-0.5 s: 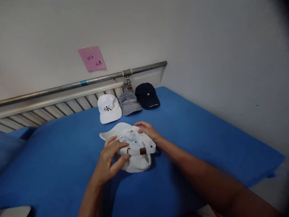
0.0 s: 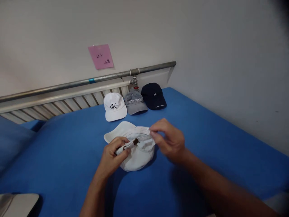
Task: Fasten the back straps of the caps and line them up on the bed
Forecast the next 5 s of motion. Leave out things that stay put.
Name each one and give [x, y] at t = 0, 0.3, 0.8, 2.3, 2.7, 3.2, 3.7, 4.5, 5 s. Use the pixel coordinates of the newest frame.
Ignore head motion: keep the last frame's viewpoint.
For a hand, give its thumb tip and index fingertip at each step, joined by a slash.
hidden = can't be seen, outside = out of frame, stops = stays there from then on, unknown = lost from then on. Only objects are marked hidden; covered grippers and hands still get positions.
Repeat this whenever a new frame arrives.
white cap with brass buckle: [132, 146] [131, 145] [132, 146] [131, 148] [131, 148] [135, 147] [134, 144] outside outside
left hand: [129, 149]/[127, 153] [129, 149]/[126, 153] [133, 149]/[136, 145] [130, 151]/[133, 146] [132, 150]/[135, 146] [108, 140]/[111, 131] [99, 149]/[100, 146] [0, 207]/outside [107, 135]/[107, 134]
right hand: [151, 131]/[148, 131] [137, 142]/[135, 139] [140, 143]/[135, 143] [139, 142]/[137, 144] [139, 143]/[137, 145] [149, 126]/[148, 127] [164, 116]/[164, 115] [158, 119]/[159, 119] [154, 119]/[154, 121]

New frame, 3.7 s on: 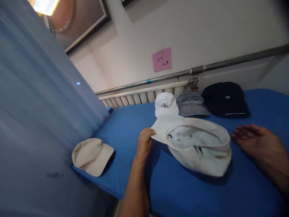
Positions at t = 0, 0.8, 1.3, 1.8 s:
white cap with brass buckle: [194, 143] [97, 138] [105, 135] [105, 135]
left hand: [154, 136]/[156, 134] [104, 145]/[104, 142] [158, 129]/[159, 128] [164, 115]/[163, 114]
right hand: [247, 128]/[247, 126] [232, 129]/[236, 128] [225, 128]/[224, 129] [219, 123]/[219, 125]

